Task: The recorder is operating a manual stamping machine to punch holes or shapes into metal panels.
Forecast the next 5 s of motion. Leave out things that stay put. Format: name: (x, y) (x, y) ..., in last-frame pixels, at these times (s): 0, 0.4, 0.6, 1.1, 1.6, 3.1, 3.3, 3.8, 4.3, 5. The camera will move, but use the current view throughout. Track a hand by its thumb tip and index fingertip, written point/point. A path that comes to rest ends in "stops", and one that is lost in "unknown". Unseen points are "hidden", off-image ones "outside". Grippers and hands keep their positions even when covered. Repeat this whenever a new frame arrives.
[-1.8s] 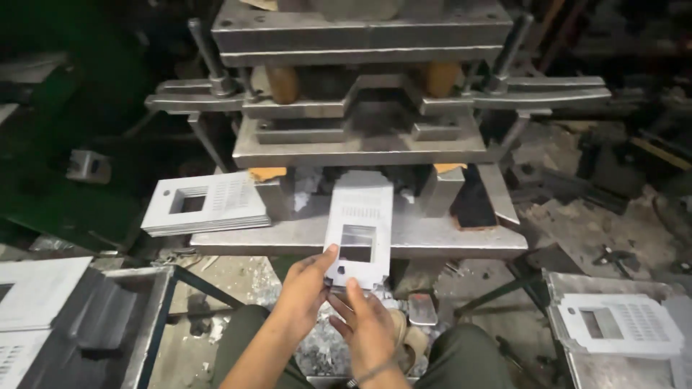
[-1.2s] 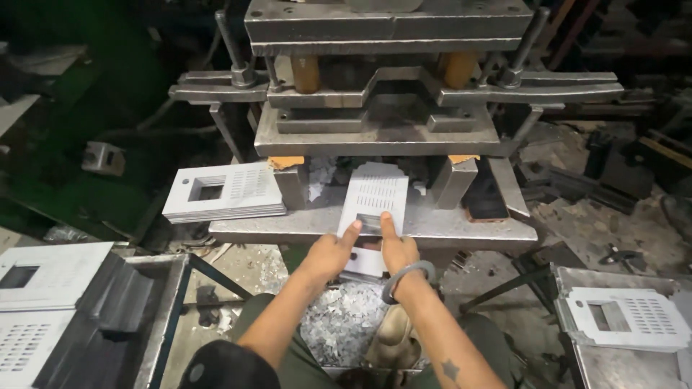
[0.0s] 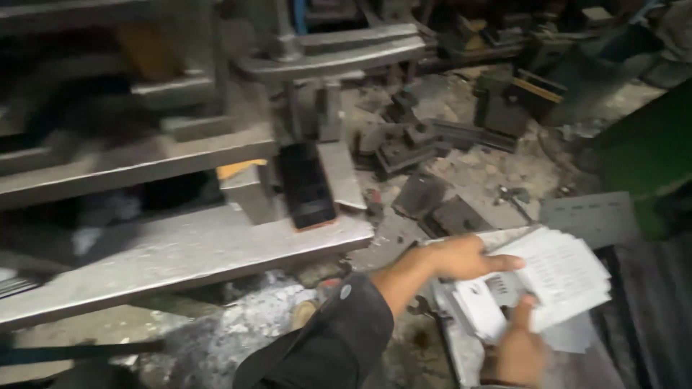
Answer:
stack of notched metal panels: (532, 285) (499, 270) (503, 263) stops
slotted metal panel: hidden hidden hidden hidden hidden outside (129, 208) hidden hidden hidden
left hand: (518, 266)/(491, 254) (471, 270)/(463, 247) (463, 259)/(465, 247) (467, 257)/(464, 235) (447, 291)/(435, 261) outside outside/(27, 258) outside/(23, 232) (35, 277)/outside (40, 272)/(7, 260)
right hand: (519, 315)/(521, 336) (489, 284)/(510, 282) (488, 278)/(505, 279) (483, 270)/(501, 277) (490, 268)/(512, 278) (222, 302)/(214, 299) (143, 281)/(141, 272) (184, 104)/(173, 93) (203, 102)/(191, 91) (197, 105)/(181, 110)

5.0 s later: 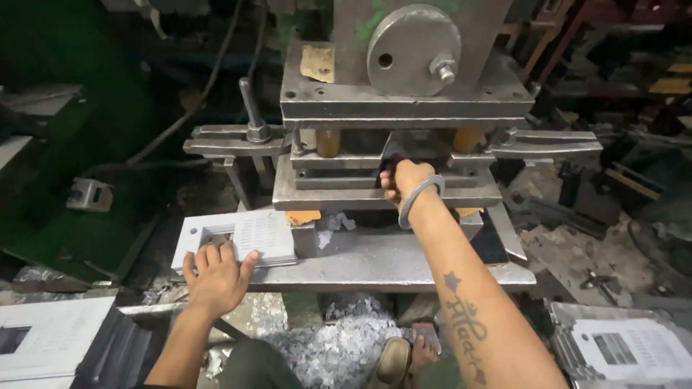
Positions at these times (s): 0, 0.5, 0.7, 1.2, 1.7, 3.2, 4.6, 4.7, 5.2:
left hand: (255, 258)/(228, 243) (270, 267)/(228, 244) (273, 275)/(227, 245) (272, 274)/(228, 246) (272, 275)/(227, 244) (271, 276)/(225, 247) (273, 273)/(225, 245) (273, 274)/(226, 247) (252, 252)/(199, 231)
right hand: (400, 167)/(388, 169) (400, 173)/(390, 170) (401, 171)/(393, 165) (401, 295)/(396, 297) (374, 278)/(375, 282) (366, 213)/(374, 209) (341, 254)/(339, 238) (333, 242)/(337, 241) (359, 279)/(364, 262)

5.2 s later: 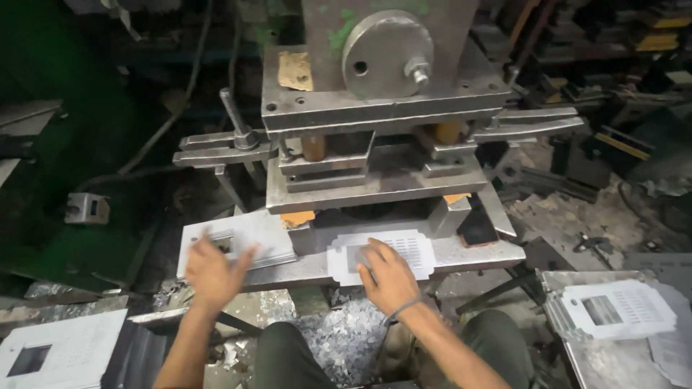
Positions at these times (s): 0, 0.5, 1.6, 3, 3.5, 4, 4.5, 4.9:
slotted metal panel: (236, 241) (213, 261) hidden hidden (389, 233) (381, 249) stops
slotted metal panel: hidden hidden (237, 249) (224, 254) (207, 253) (383, 190) hidden hidden
left hand: (253, 250)/(198, 235) (145, 303)/(158, 301) (271, 240)/(279, 234) (194, 298)/(197, 298) (159, 318)/(173, 308) (321, 207)/(335, 208) (250, 230)/(257, 227) (197, 245)/(161, 238)
right hand: (360, 267)/(364, 250) (372, 281)/(373, 261) (395, 162)/(386, 159) (391, 159)/(384, 155) (413, 261)/(409, 262) (397, 224)/(384, 219) (394, 160)/(386, 156) (388, 164)/(380, 163)

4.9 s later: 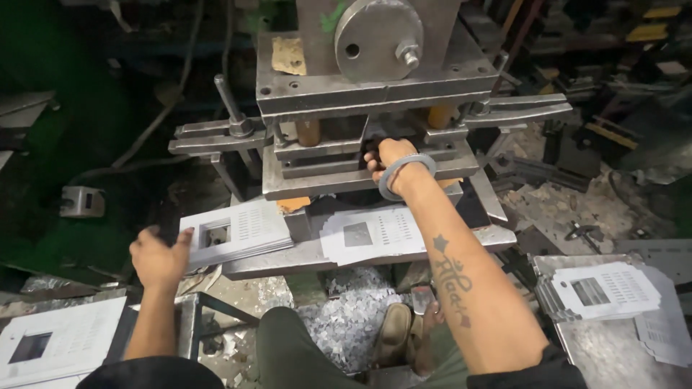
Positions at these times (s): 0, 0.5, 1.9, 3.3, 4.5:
slotted metal panel: (234, 231) (231, 232) (199, 244) hidden (378, 172)
slotted metal panel: hidden hidden hidden (232, 239) (203, 252)
left hand: (194, 233)/(159, 226) (178, 250)/(180, 255) (129, 283)/(146, 283) (155, 300)/(190, 289) (148, 304)/(156, 297)
right hand: (381, 152)/(373, 151) (378, 148)/(371, 152) (395, 280)/(387, 291) (376, 151)/(370, 152) (401, 191)/(396, 202)

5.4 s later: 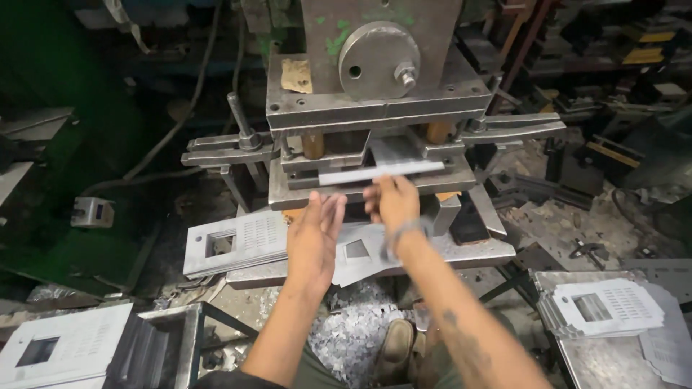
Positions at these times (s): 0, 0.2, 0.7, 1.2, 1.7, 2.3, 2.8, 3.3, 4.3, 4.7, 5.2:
slotted metal panel: (381, 170) hidden hidden hidden hidden (389, 153) (373, 247) stops
slotted metal panel: (238, 240) (238, 240) (238, 240) (238, 240) (236, 240) (234, 240) (208, 252) (380, 170) hidden hidden hidden
left hand: (310, 198)/(328, 196) (308, 231)/(324, 229) (159, 264)/(158, 265) (189, 260)/(188, 263) (184, 260)/(187, 266) (184, 266)/(187, 269) (153, 307)/(167, 300) (320, 199)/(331, 195) (192, 278)/(189, 276) (187, 263)/(186, 266) (186, 263)/(187, 265)
right hand: (383, 178)/(374, 181) (381, 160)/(372, 164) (389, 164)/(383, 161) (382, 163)/(376, 163) (385, 166)/(381, 162) (388, 164)/(385, 170) (400, 268)/(390, 277) (386, 187)/(374, 186) (388, 165)/(380, 164) (386, 161)/(378, 165) (390, 166)/(382, 165)

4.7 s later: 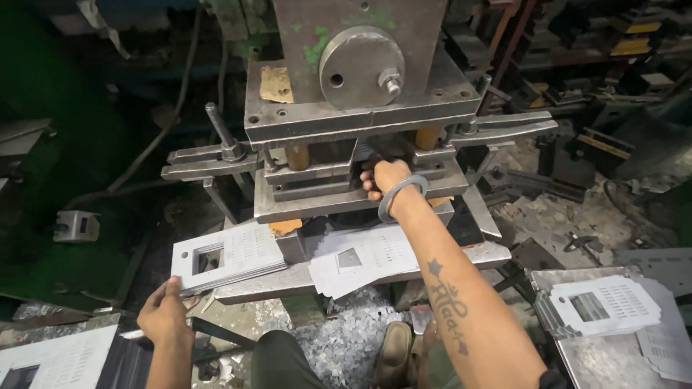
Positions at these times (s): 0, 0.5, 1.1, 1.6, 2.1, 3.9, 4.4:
slotted metal panel: hidden hidden (371, 215) (361, 257) stops
slotted metal panel: (226, 254) (225, 253) (226, 253) (228, 250) (224, 253) (211, 267) (208, 257)
left hand: (173, 279)/(173, 281) (173, 279)/(174, 280) (174, 277)/(174, 280) (177, 275)/(176, 278) (173, 276)/(173, 278) (167, 291)/(159, 297) (159, 284)/(162, 287)
right hand: (375, 166)/(367, 170) (379, 171)/(371, 170) (401, 238)/(392, 246) (437, 329)/(428, 332) (429, 315)/(432, 316) unknown

